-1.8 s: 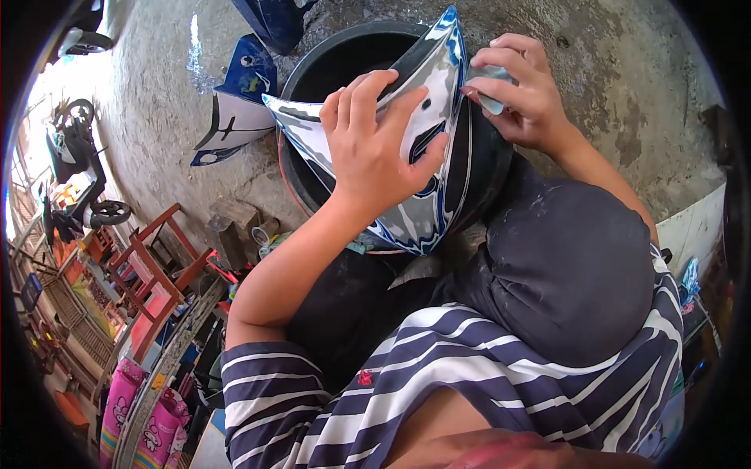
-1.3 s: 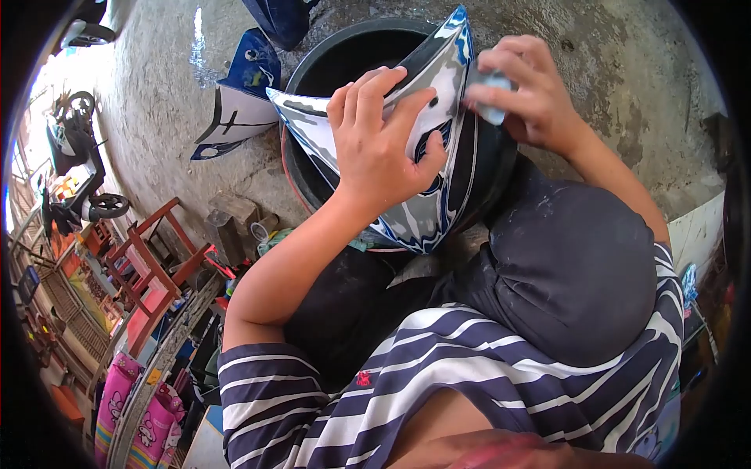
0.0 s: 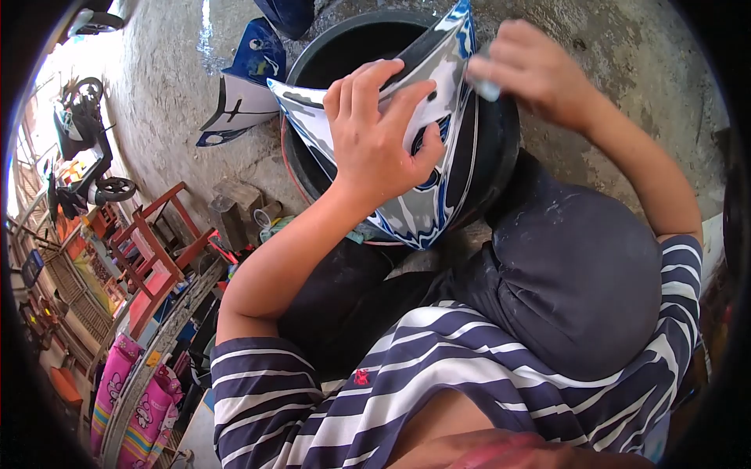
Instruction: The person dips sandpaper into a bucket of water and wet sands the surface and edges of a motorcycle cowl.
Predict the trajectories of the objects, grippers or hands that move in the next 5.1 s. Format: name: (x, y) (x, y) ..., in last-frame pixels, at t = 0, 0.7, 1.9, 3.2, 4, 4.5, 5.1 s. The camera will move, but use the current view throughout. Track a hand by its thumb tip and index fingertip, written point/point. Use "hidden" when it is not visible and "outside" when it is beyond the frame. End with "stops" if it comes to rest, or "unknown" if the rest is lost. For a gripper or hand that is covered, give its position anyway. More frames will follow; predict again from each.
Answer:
red and pale blue sandpaper: (487, 80) (478, 77) (475, 85) (521, 14) (465, 48) (469, 57) (461, 79)
right hand: (498, 92)/(473, 75) (479, 72)/(463, 59) (471, 76)/(457, 63) (508, 14)/outside (474, 47)/(445, 13) (479, 52)/(450, 20) (470, 64)/(446, 37)

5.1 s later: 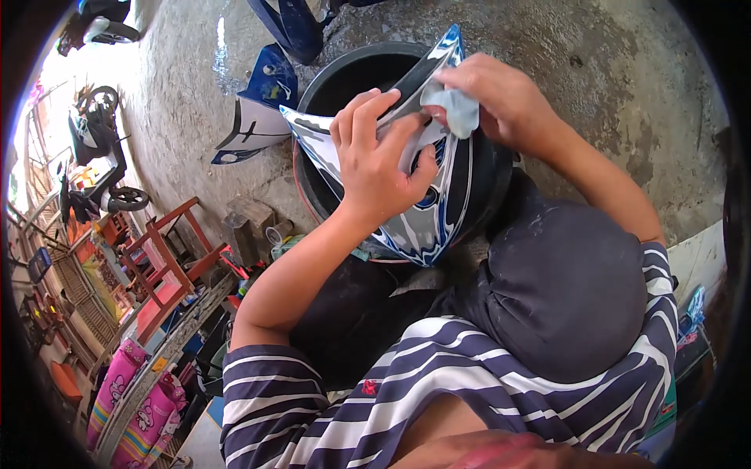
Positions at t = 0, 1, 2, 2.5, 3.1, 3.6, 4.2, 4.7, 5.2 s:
white and blue triangular motorcycle cowl: (413, 162) (408, 162) (394, 178) stops
red and pale blue sandpaper: (453, 108) (501, 87) (479, 129) (477, 130) (479, 122) (483, 104) (497, 84) (514, 98) (498, 87)
left hand: (419, 151)/(420, 119) (427, 156)/(413, 122) (424, 176)/(417, 146) (422, 188)/(418, 167) (424, 184)/(419, 165) stops
right hand: (462, 92)/(437, 70) (487, 92)/(484, 78) (478, 136)/(477, 116) (479, 144)/(478, 124) (471, 135)/(469, 108) (456, 116)/(476, 100) (496, 91)/(500, 86) (506, 77)/(499, 73) (494, 89)/(489, 76)

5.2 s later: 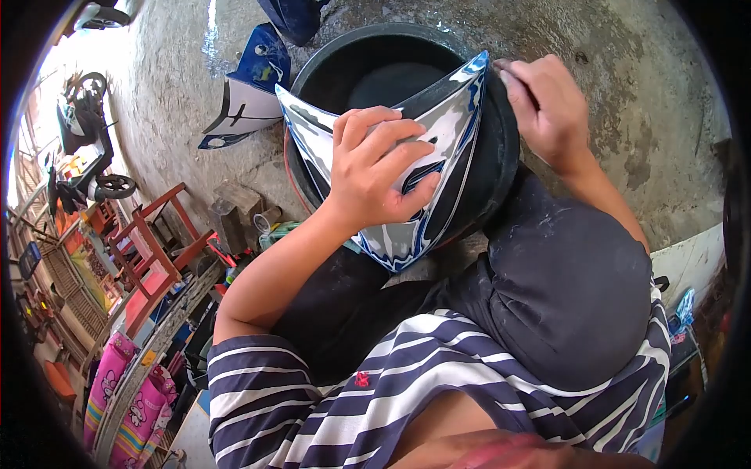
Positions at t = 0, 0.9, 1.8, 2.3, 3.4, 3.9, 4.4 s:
red and pale blue sandpaper: (512, 77) (486, 98) (485, 92) (484, 99) (482, 95) (481, 93) (488, 77)
right hand: (507, 79)/(504, 65) (490, 103)/(481, 89) (491, 107)/(480, 93) (494, 115)/(481, 99) (481, 112)/(482, 103) (479, 111)/(478, 99) (483, 102)/(480, 90)

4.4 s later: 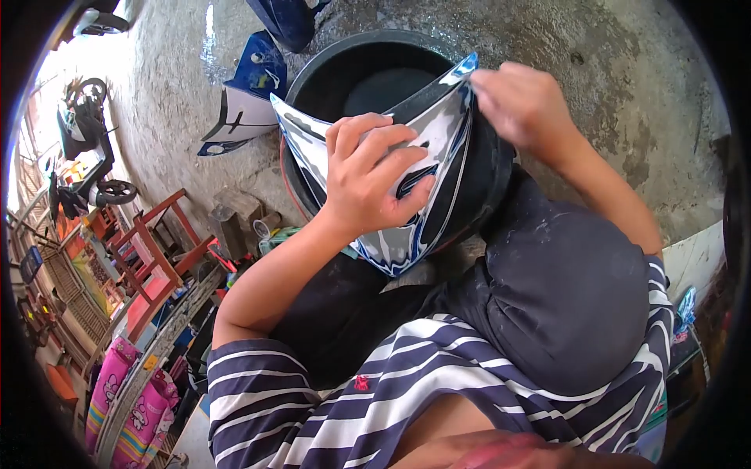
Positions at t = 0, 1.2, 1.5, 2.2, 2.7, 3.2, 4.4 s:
red and pale blue sandpaper: (479, 82) (474, 89) (487, 79) (494, 52) (482, 81) (478, 85) (472, 94)
right hand: (475, 108)/(471, 95) (477, 101)/(470, 86) (484, 98)/(478, 84) (494, 69)/(491, 57) (484, 90)/(479, 81) (480, 96)/(472, 85) (474, 103)/(470, 92)

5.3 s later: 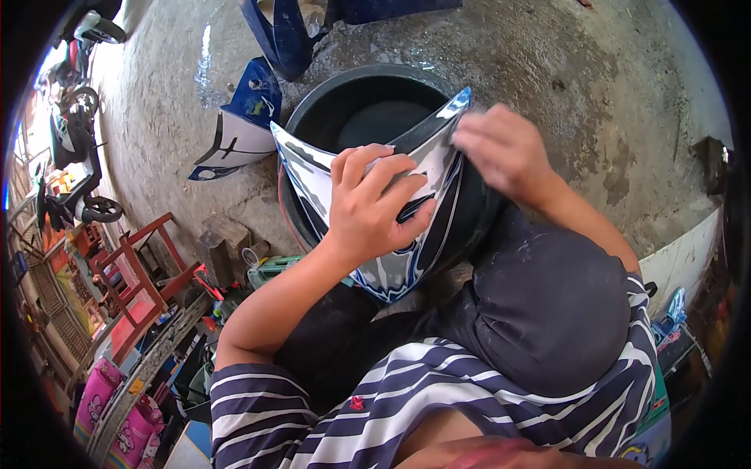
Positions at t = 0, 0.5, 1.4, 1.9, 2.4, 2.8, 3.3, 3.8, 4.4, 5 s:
white and blue triangular motorcycle cowl: (386, 202) (386, 202) (387, 202) (386, 201) (387, 200) (386, 201) (386, 201) (383, 203) (369, 211) (368, 209)
red and pale blue sandpaper: (466, 127) (464, 127) (463, 134) (459, 139) (460, 137) (469, 112) (463, 124) (454, 148) (459, 111) (449, 143)
left hand: (421, 202)/(419, 184) (422, 202)/(418, 184) (422, 202)/(419, 182) (422, 201)/(418, 183) (420, 201)/(417, 181) (420, 199)/(417, 181) (419, 200)/(418, 182) (398, 230)/(408, 193) stops
right hand: (470, 141)/(466, 130) (466, 149)/(460, 138) (467, 144)/(460, 135) (463, 154)/(455, 145) (467, 147)/(457, 136) (469, 139)/(463, 127) (465, 142)/(458, 133) (461, 161)/(449, 154) (460, 131)/(450, 122) (456, 141)/(446, 135)

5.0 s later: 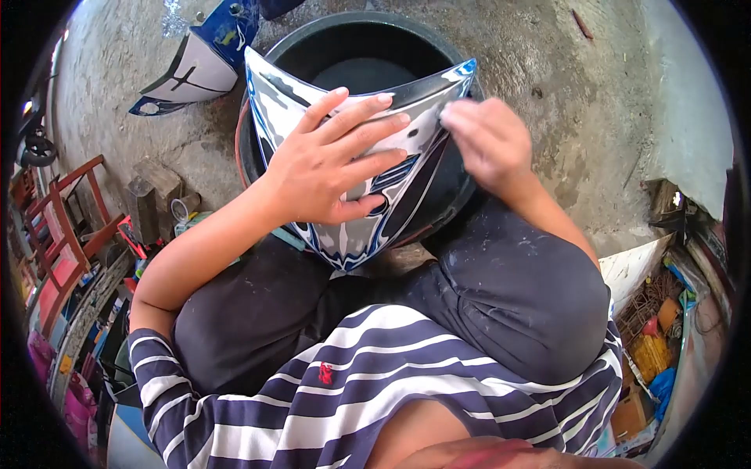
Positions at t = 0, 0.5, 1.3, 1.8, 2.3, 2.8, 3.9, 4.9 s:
red and pale blue sandpaper: (453, 113) (454, 111) (455, 110) (452, 110) (458, 102) (456, 102) (469, 89) (456, 104)

